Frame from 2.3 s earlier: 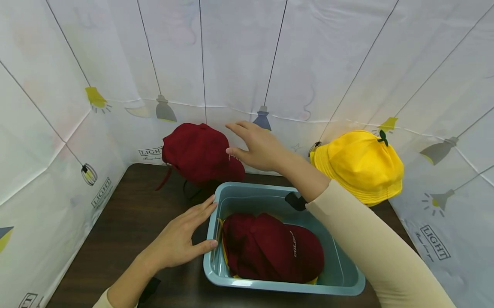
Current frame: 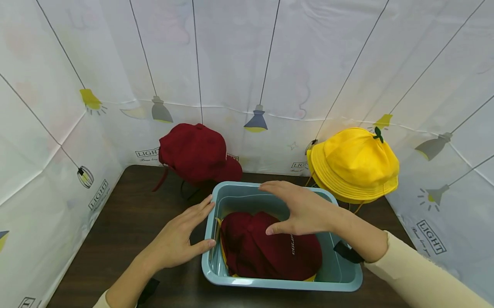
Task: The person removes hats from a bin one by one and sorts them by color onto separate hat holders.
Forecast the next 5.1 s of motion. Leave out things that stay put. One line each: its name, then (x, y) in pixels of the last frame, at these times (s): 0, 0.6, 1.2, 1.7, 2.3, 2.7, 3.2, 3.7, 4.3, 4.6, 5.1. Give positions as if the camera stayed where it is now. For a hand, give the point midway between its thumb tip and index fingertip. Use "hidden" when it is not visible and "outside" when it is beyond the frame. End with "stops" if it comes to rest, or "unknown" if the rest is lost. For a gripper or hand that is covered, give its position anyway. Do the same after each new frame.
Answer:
dark red baseball cap: (268, 247) (268, 247) (268, 247) (268, 247) (268, 248) (268, 248) (269, 247) (271, 242) (272, 235) (273, 231) (273, 225)
right hand: (267, 207) (265, 223) (265, 233) (265, 236) (264, 230) (265, 228) (267, 226) (272, 218) (278, 210) (281, 208) (284, 199)

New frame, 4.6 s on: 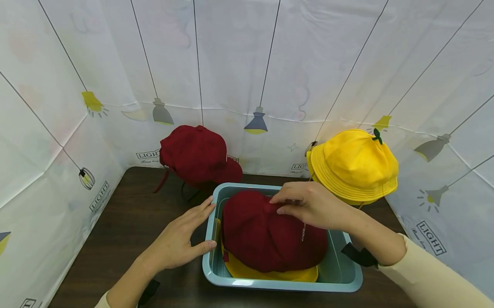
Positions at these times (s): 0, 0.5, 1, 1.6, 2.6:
dark red baseball cap: (273, 232) (274, 225) (275, 215) (273, 203) (258, 167)
right hand: (281, 209) (284, 200) (290, 190) (292, 177) (279, 138)

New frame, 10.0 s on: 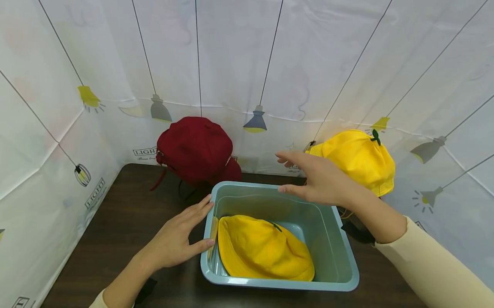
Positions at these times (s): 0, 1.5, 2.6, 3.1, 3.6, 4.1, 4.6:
yellow bucket hat with green sprout: (264, 249) (264, 249) (264, 249) (266, 249) (268, 248) (272, 244) (276, 239)
right hand: (283, 172) (279, 224) (277, 232) (276, 232) (280, 227) (284, 220) (291, 210)

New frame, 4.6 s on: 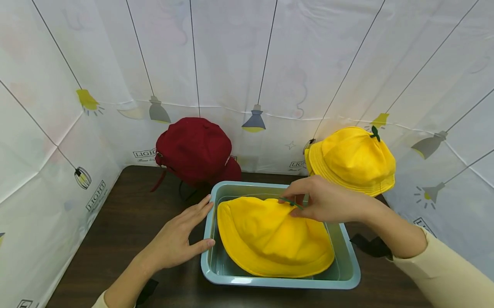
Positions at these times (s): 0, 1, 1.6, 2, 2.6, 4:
yellow bucket hat with green sprout: (275, 238) (295, 215) (317, 198) (336, 185) (358, 163) hidden
right hand: (290, 209) (316, 184) (339, 164) (363, 145) (390, 119) unknown

